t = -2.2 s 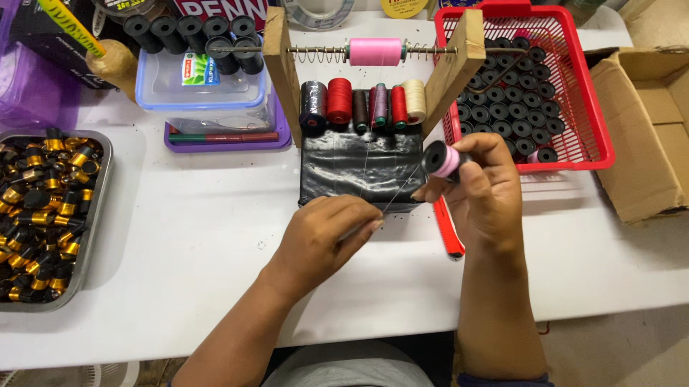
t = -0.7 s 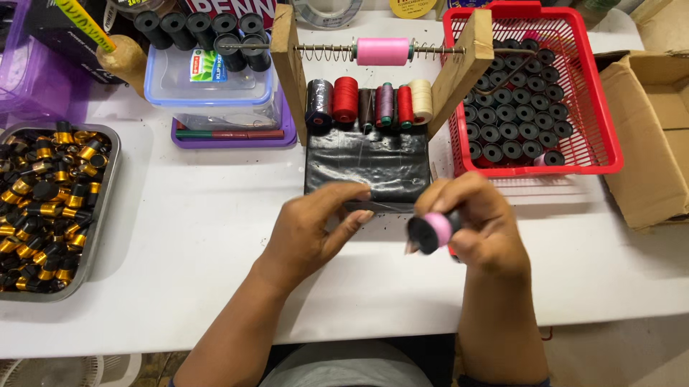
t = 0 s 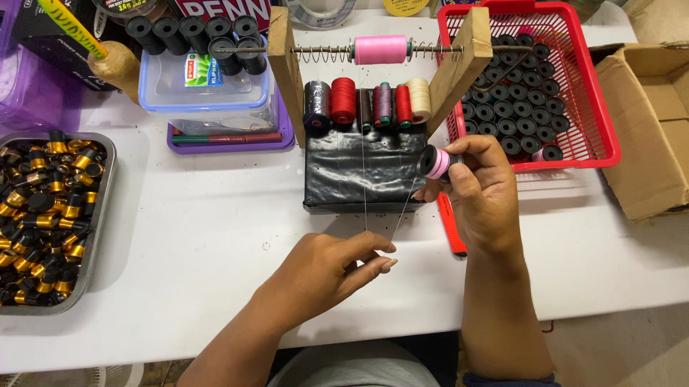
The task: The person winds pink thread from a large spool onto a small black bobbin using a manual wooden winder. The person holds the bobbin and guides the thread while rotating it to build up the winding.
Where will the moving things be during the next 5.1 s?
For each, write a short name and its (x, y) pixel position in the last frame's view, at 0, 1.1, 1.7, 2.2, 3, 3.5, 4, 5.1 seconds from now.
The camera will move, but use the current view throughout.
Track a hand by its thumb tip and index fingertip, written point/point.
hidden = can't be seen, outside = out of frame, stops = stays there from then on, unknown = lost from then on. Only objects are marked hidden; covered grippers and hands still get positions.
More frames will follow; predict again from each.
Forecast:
small black bobbin with pink thread: (438, 163) (393, 191) (390, 218) (405, 227) (413, 225) (411, 228) (411, 227) (424, 171)
left hand: (386, 266)/(388, 254) (365, 256)/(362, 257) (335, 216)/(342, 221) (345, 204)/(347, 207) (368, 215)/(365, 214) (368, 217)/(367, 214) (369, 215)/(366, 214) (377, 239)/(383, 234)
right hand: (456, 165)/(453, 153) (406, 194)/(403, 185) (401, 215)/(392, 201) (418, 222)/(403, 212) (434, 216)/(419, 202) (430, 221)/(416, 206) (430, 220)/(415, 206) (437, 172)/(444, 158)

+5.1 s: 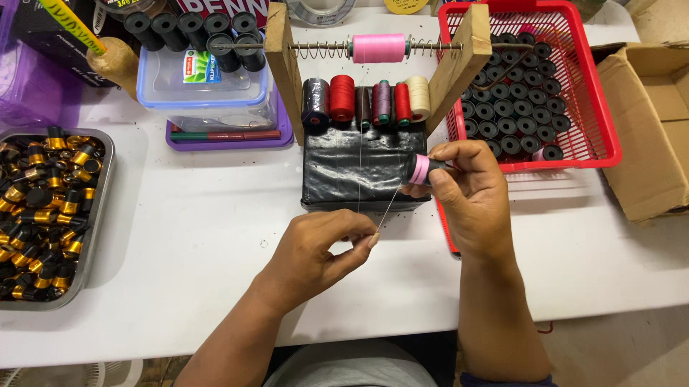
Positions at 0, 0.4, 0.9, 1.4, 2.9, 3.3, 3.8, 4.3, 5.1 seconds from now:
small black bobbin with pink thread: (423, 170) (402, 182) (388, 190) (372, 220) (424, 166) (415, 168) (400, 178) (372, 212) (380, 228)
left hand: (375, 238)/(381, 232) (363, 236)/(369, 233) (351, 227)/(355, 228) (339, 212)/(343, 212) (359, 233)/(363, 232) (356, 238)/(362, 237) (353, 234)/(357, 234) (326, 210)/(328, 211) (335, 195)/(336, 194)
right hand: (436, 170)/(443, 157) (411, 184)/(418, 168) (393, 203)/(395, 175) (376, 233)/(372, 207) (431, 171)/(435, 155) (419, 175)/(422, 159) (401, 187)/(408, 166) (376, 218)/(370, 194) (391, 227)/(376, 209)

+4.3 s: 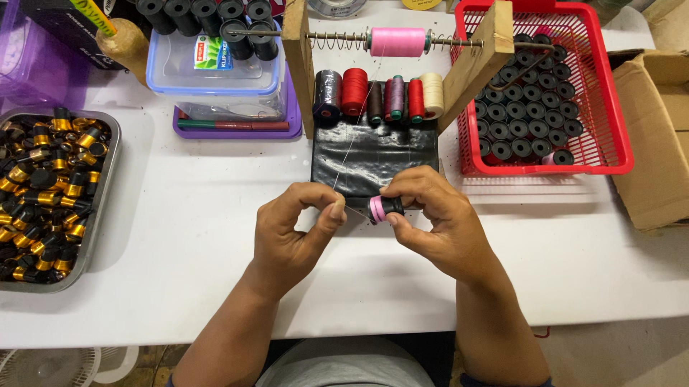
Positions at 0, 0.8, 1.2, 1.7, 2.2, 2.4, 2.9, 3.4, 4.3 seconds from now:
small black bobbin with pink thread: (382, 209) (391, 224) (400, 226) (422, 209) (447, 169) (442, 169) (425, 170) (408, 177) (391, 205)
left hand: (336, 204)/(338, 205) (345, 190)/(346, 189) (357, 195)/(358, 195) (373, 206)/(373, 201) (387, 233)/(395, 219) (389, 239)/(397, 233) (387, 242)/(393, 239) (376, 237)/(382, 234) (356, 208)/(362, 210)
right hand: (386, 215)/(381, 190) (402, 224)/(387, 206) (416, 223)/(398, 205) (446, 206)/(427, 189) (470, 174)/(464, 160) (461, 171)/(458, 158) (435, 174)/(436, 160) (418, 184)/(422, 166) (403, 205)/(396, 185)

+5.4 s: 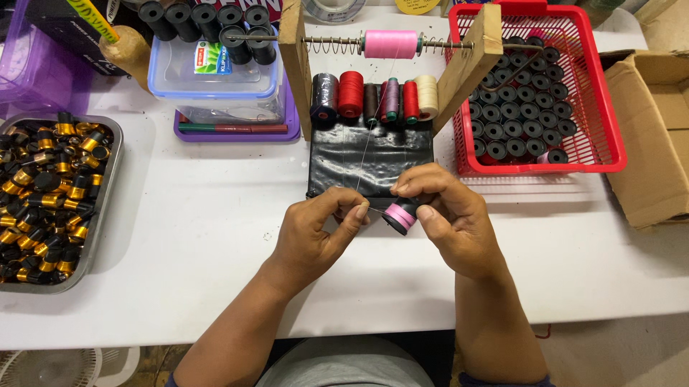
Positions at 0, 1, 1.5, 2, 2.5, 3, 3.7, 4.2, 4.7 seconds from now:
small black bobbin with pink thread: (401, 216) (391, 217) (390, 216) (387, 218) (394, 219) (414, 195) (418, 176) (420, 170) (383, 194)
left hand: (366, 207)/(369, 209) (373, 211)/(377, 207) (372, 212)/(377, 210) (374, 211)/(376, 210) (372, 209)/(375, 211) (369, 208)/(372, 207) (375, 212)/(382, 207) (379, 222)/(381, 220) (364, 211)/(364, 216)
right hand: (419, 207)/(401, 192) (407, 207)/(392, 191) (404, 207)/(388, 190) (399, 208)/(384, 193) (402, 204)/(402, 207) (436, 184)/(423, 175) (439, 176)/(436, 163) (438, 166)/(441, 157) (393, 201)/(402, 176)

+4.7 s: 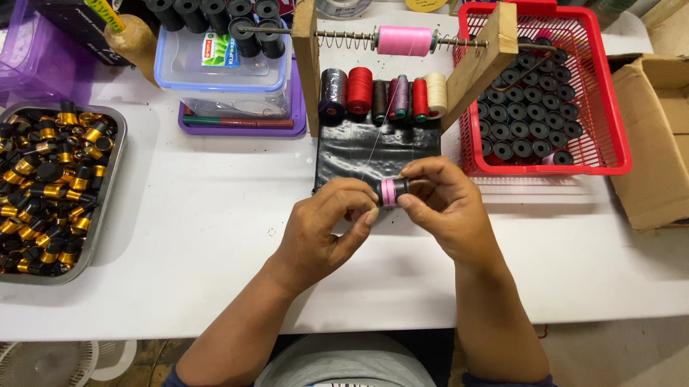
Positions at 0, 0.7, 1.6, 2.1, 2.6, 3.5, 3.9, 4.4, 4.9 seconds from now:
small black bobbin with pink thread: (391, 191) (408, 183) (393, 190) (386, 208) (394, 223) (437, 170) (424, 163) (429, 160) (416, 157)
left hand: (374, 208)/(374, 213) (368, 203)/(369, 204) (367, 209)/(372, 210) (362, 198)/(366, 198) (365, 199)/(366, 194) (394, 218)/(399, 208) (393, 218)/(398, 211) (388, 213)/(391, 211) (393, 209)/(393, 204)
right hand: (401, 199)/(410, 173) (420, 183)/(422, 169) (397, 200)/(408, 181) (397, 211)/(399, 189) (404, 220)/(397, 202) (459, 166)/(453, 153) (440, 165)/(439, 156) (439, 161)/(442, 149) (416, 176)/(430, 156)

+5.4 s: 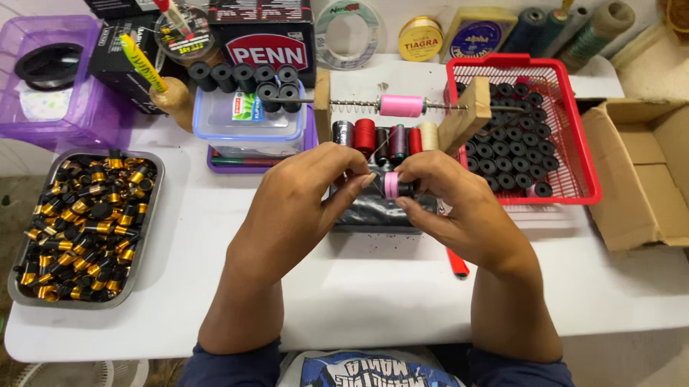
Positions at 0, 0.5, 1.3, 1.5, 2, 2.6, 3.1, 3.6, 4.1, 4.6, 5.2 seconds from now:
small black bobbin with pink thread: (395, 185) (393, 194) (421, 225) (450, 243) (483, 163) (421, 188) (416, 215) (468, 224) (499, 161) (453, 163) (412, 190)
left hand: (368, 179)/(359, 179) (374, 171)/(369, 168) (380, 173)/(378, 172) (386, 181)/(388, 181) (414, 256)/(422, 218) (397, 213)/(395, 210) (394, 175)/(391, 171) (403, 189)/(398, 188) (413, 243)/(422, 192) (406, 239)/(402, 236) (380, 187)/(379, 187)
right hand: (400, 202)/(399, 179) (404, 210)/(401, 188) (431, 246)/(438, 222) (462, 263)/(477, 238) (490, 186)/(509, 160) (429, 207)/(428, 179) (423, 237)/(427, 211) (474, 251)/(496, 221) (502, 185)/(535, 157) (457, 183)/(467, 157) (420, 210)/(422, 190)

